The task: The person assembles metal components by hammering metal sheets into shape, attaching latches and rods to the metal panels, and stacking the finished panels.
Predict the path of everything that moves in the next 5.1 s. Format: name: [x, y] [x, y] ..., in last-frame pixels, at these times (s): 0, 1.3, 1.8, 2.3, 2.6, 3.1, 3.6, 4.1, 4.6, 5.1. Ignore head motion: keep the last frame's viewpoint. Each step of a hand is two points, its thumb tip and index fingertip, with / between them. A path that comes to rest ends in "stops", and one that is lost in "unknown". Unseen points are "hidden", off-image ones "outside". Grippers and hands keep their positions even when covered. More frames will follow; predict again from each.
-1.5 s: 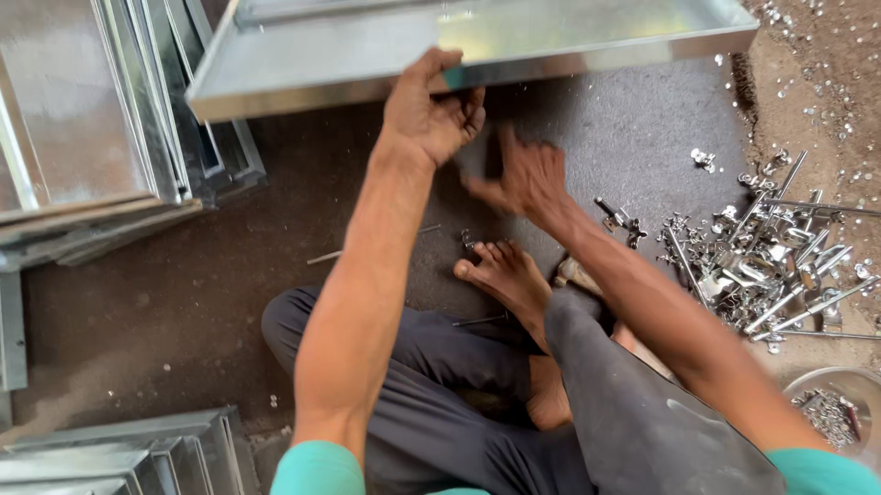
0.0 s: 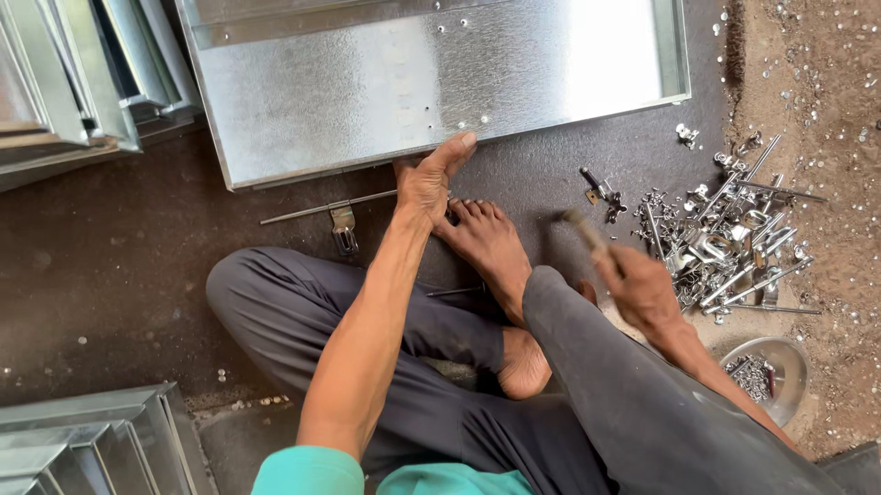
shiny sheet metal panel: [440, 62] [456, 75] [462, 29] [484, 13] [528, 21] [524, 30] [554, 7] outside stops
wooden-handled hammer: [599, 250] [605, 169] [618, 51] [617, 50] [590, 129] [577, 160] [607, 190] [589, 226] stops
small metal bracket: hidden hidden hidden hidden hidden hidden hidden [620, 186] [594, 188] [594, 176]
left hand: [466, 142]/[439, 122] [475, 147]/[447, 117] [432, 115]/[439, 122] [487, 108]/[463, 94] [487, 109]/[451, 76] [486, 116]/[452, 88] [489, 122]/[451, 100] [606, 186]/[622, 183] [586, 198]/[600, 175] [598, 184]/[593, 182]
right hand: [586, 262]/[601, 246] [488, 227]/[492, 218] [575, 130]/[610, 121] [584, 104]/[607, 114] [595, 204]/[591, 218] [461, 232]/[439, 209] [598, 241]/[596, 239] [682, 190]/[692, 179] [668, 189]/[671, 184] [607, 187]/[614, 180]

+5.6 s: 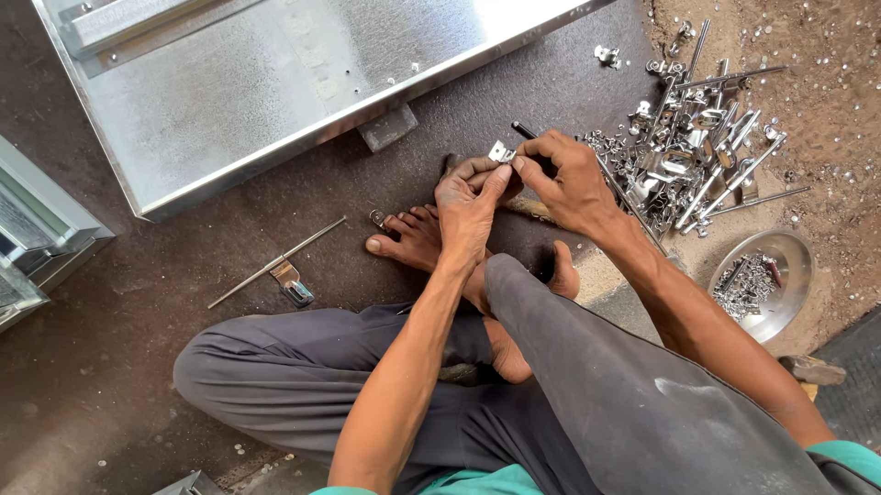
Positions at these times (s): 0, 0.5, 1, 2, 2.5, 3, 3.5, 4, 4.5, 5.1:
shiny sheet metal panel: [275, 52] [275, 52] [275, 52] [221, 91] [181, 120] [348, 10] [348, 57] [363, 53] [376, 71] [372, 71]
wooden-handled hammer: [520, 205] [520, 205] [520, 205] [520, 205] [520, 205] [520, 205] [520, 205] [520, 205] [446, 161] [449, 139]
small metal bracket: [501, 153] [500, 165] [482, 180] [434, 126] [372, 55] hidden hidden hidden hidden hidden
left hand: [504, 169]/[502, 162] [494, 176]/[494, 163] [465, 191]/[464, 164] unknown
right hand: [520, 163]/[521, 156] [530, 154]/[521, 141] [494, 186]/[486, 169] unknown

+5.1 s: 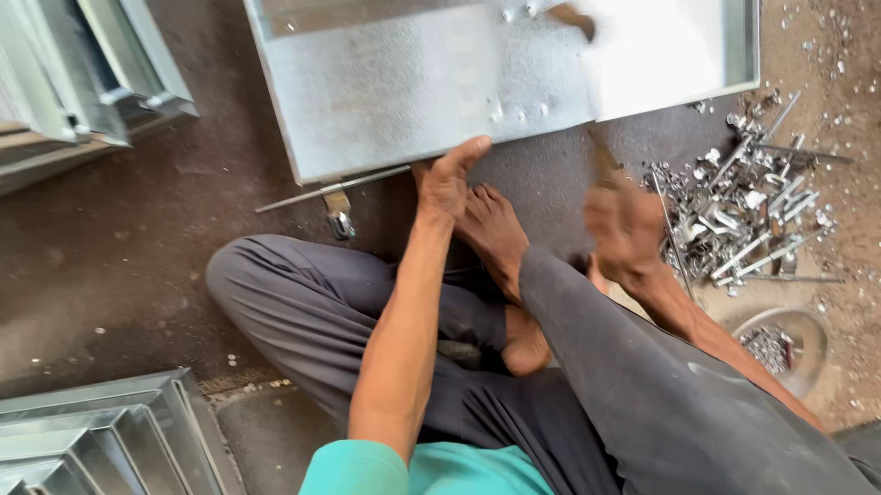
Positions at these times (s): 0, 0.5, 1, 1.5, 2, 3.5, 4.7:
shiny sheet metal panel: [509, 55] [505, 33] [549, 4] outside outside [515, 0] [459, 11]
wooden-handled hammer: [599, 138] [558, 171] [614, 258] [614, 258] [614, 258] [687, 151] [599, 215]
rectangular iron block: hidden hidden hidden [490, 138] [466, 162] stops
left hand: [483, 144]/[462, 115] [480, 151]/[465, 124] [497, 120]/[499, 113] [434, 20]/[443, 37] [373, 111]/[358, 111] [355, 90]/[316, 97] [437, 130]/[433, 89]
right hand: [601, 200]/[603, 215] [587, 224]/[591, 222] [563, 221]/[587, 187] [471, 164]/[482, 119] [502, 149]/[522, 113] [584, 210]/[590, 200] [522, 209]/[528, 178]

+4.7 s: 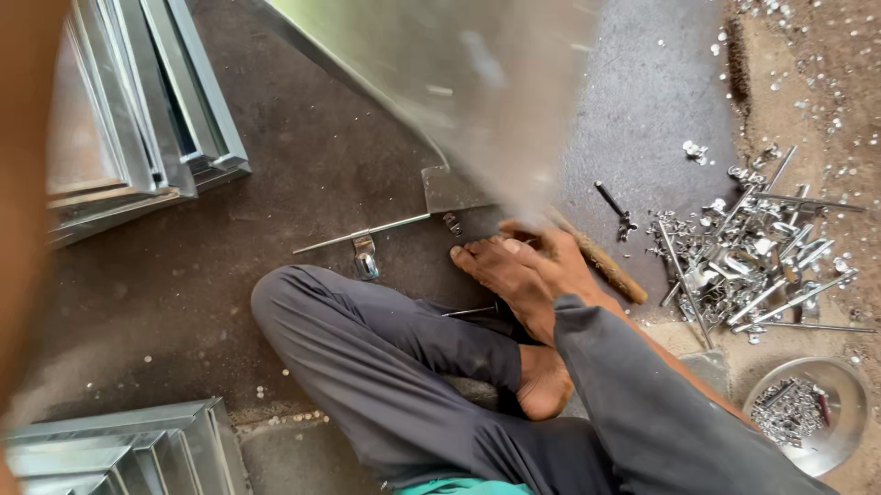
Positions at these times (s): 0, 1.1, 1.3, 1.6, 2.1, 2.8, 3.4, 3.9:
shiny sheet metal panel: [468, 62] [552, 85] [552, 85] [552, 85] [534, 66] [493, 87] [511, 78] [511, 78]
metal rod with latch hasp: [362, 235] [343, 189] [420, 153] [455, 138] [409, 106] [383, 214] [488, 94] [486, 98]
small metal bracket: [452, 223] [472, 233] [537, 166] [555, 126] [476, 85] [431, 182] [573, 90] [565, 99]
left hand: [446, 155]/[443, 123] [373, 167]/[375, 152] [461, 151]/[477, 135] [500, 147]/[511, 133] [435, 105]/[462, 82] [404, 193]/[413, 179] [516, 105]/[548, 93] [503, 114]/[547, 100]
right hand: [526, 225]/[531, 198] [475, 241]/[492, 227] [548, 181]/[540, 190] [569, 143]/[555, 160] [627, 120]/[656, 97] [681, 160]/[683, 146] [719, 177]/[719, 184] [730, 180]/[731, 190]

